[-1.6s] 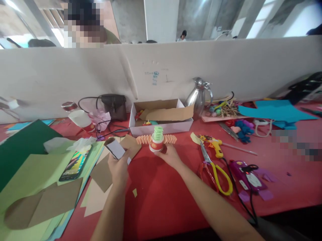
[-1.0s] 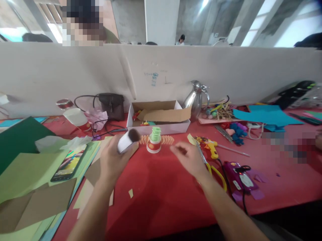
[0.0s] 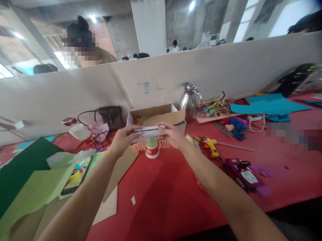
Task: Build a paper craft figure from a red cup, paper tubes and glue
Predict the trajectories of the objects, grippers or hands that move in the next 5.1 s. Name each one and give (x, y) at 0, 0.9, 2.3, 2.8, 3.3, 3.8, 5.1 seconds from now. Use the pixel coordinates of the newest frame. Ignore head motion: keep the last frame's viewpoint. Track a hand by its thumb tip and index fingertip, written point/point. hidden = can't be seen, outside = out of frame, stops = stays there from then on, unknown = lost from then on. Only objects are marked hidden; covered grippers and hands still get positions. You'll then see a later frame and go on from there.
white and brown cardboard piece: (148, 133) (148, 132) (147, 135) (145, 134) (130, 158) (153, 171) (151, 196)
left hand: (142, 132)/(143, 128) (144, 138)/(143, 130) (131, 134)/(132, 129) (141, 143)/(139, 124) (140, 166)/(137, 158) (146, 179)/(152, 170) (144, 197)/(144, 183)
right hand: (158, 127)/(157, 126) (159, 124)/(157, 123) (160, 133)/(160, 128) (159, 132)/(157, 127) (153, 153)/(155, 132) (150, 151)/(150, 131) (160, 195)/(159, 176)

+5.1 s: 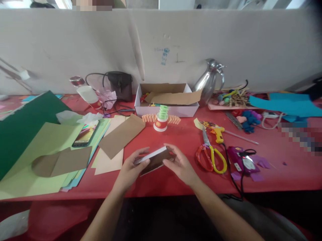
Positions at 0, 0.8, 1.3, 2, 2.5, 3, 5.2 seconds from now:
white and brown cardboard piece: (155, 160) (146, 160) (143, 160) (138, 150) (139, 152) (140, 150) (148, 151)
scissors with red and yellow handles: (208, 147) (208, 147) (208, 146) (180, 196) (176, 187) (176, 185) (176, 176)
left hand: (149, 160)/(149, 149) (130, 159)/(127, 156) (129, 156)/(124, 153) (120, 153)/(121, 150) (121, 152)/(121, 152) (122, 148)/(123, 150) (141, 150)/(140, 151)
right hand: (164, 160)/(164, 145) (189, 159)/(188, 149) (212, 159)/(214, 147) (192, 209)/(178, 194) (177, 195)/(174, 192) (170, 196)/(171, 195) (171, 185)/(173, 182)

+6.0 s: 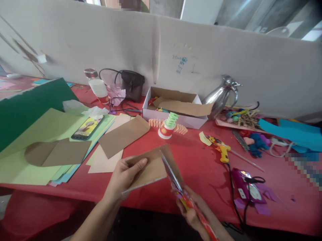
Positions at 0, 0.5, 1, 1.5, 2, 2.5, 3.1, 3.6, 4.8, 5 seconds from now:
white and brown cardboard piece: (150, 169) (144, 171) (154, 168) (157, 166) (160, 172) (164, 167) (178, 122) (173, 107) (174, 107) (170, 124)
scissors with red and yellow handles: (183, 194) (182, 192) (193, 185) (199, 168) (203, 169) stops
left hand: (148, 160)/(148, 158) (150, 166)/(150, 169) (155, 162)/(156, 162) (152, 160)/(153, 155) (155, 174)/(162, 165) (154, 172)/(163, 163) (163, 125)/(164, 129) (163, 111)/(161, 110) (161, 110)/(162, 108) (157, 129)/(157, 125)
right hand: (179, 209)/(172, 193) (172, 203)/(174, 200) (186, 187)/(188, 191) (188, 179)/(186, 162) (172, 165)/(170, 173) (177, 162)/(172, 168) (191, 130)/(190, 132) (183, 111)/(181, 112) (183, 113)/(181, 111) (183, 134)/(180, 132)

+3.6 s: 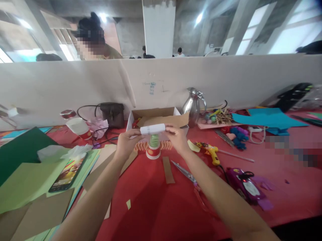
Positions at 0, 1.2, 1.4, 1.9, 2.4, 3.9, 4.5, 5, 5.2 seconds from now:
white and brown cardboard piece: (152, 129) (152, 130) (151, 149) (151, 188) (150, 189) (150, 207) (152, 210) (153, 215) (155, 211)
left hand: (145, 136)/(143, 135) (141, 137)/(142, 134) (140, 157)/(140, 153) (141, 190)/(143, 195) (140, 191)/(141, 191) (152, 217)/(153, 189) (154, 214)/(154, 195) (153, 220)/(157, 194) (152, 219)/(156, 195)
right hand: (162, 130)/(161, 132) (162, 134)/(159, 133) (165, 156)/(161, 155) (162, 190)/(164, 197) (161, 195)/(161, 200) (153, 198)/(156, 206) (154, 205)/(152, 206) (154, 208)/(163, 216) (155, 207)/(166, 215)

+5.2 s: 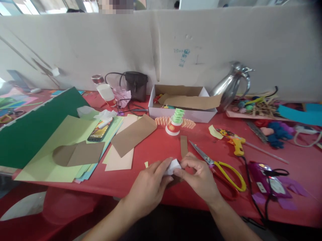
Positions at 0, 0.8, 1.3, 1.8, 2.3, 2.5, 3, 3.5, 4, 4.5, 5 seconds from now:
white and brown cardboard piece: (172, 172) (170, 186) (169, 190) (169, 196) (171, 197) (171, 197) (177, 200) (176, 193) (170, 186) stops
left hand: (169, 177)/(174, 161) (171, 171)/(176, 171) (168, 176)/(175, 177) (165, 177)/(169, 180) (166, 179)/(170, 183) (167, 178)/(171, 181) (169, 180)/(175, 181) (169, 179)/(176, 179) (166, 175)/(170, 174) (170, 176)/(175, 175) (173, 177)/(172, 175)
right hand: (173, 169)/(182, 177) (176, 167)/(179, 163) (177, 178)/(171, 177) (180, 181)/(171, 174) (180, 181)/(170, 176) (179, 179)/(170, 175) (179, 178)/(175, 178) (176, 176)/(173, 177) (174, 183)/(173, 168) (176, 178)/(175, 179) (176, 176)/(175, 176)

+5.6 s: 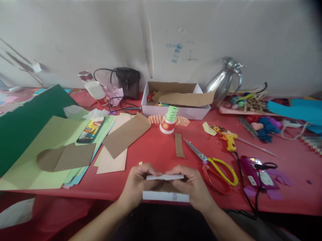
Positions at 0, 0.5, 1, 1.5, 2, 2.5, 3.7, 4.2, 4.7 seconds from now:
white and brown cardboard piece: (166, 187) (166, 185) (164, 182) (164, 182) (165, 178) (166, 180) (162, 176) (163, 175) (164, 174)
left hand: (165, 181)/(158, 178) (163, 180)/(159, 177) (157, 178)/(159, 171) (156, 176)/(161, 169) (158, 172)/(161, 168) (162, 183)/(165, 174) (155, 174)/(158, 166) (163, 175)/(163, 169) (161, 173)/(162, 166)
right hand: (169, 180)/(166, 178) (171, 179)/(167, 174) (172, 173)/(168, 168) (172, 174)/(165, 167) (172, 171)/(167, 164) (168, 178)/(168, 177) (169, 168)/(166, 167) (168, 174)/(166, 170) (167, 174)/(166, 167)

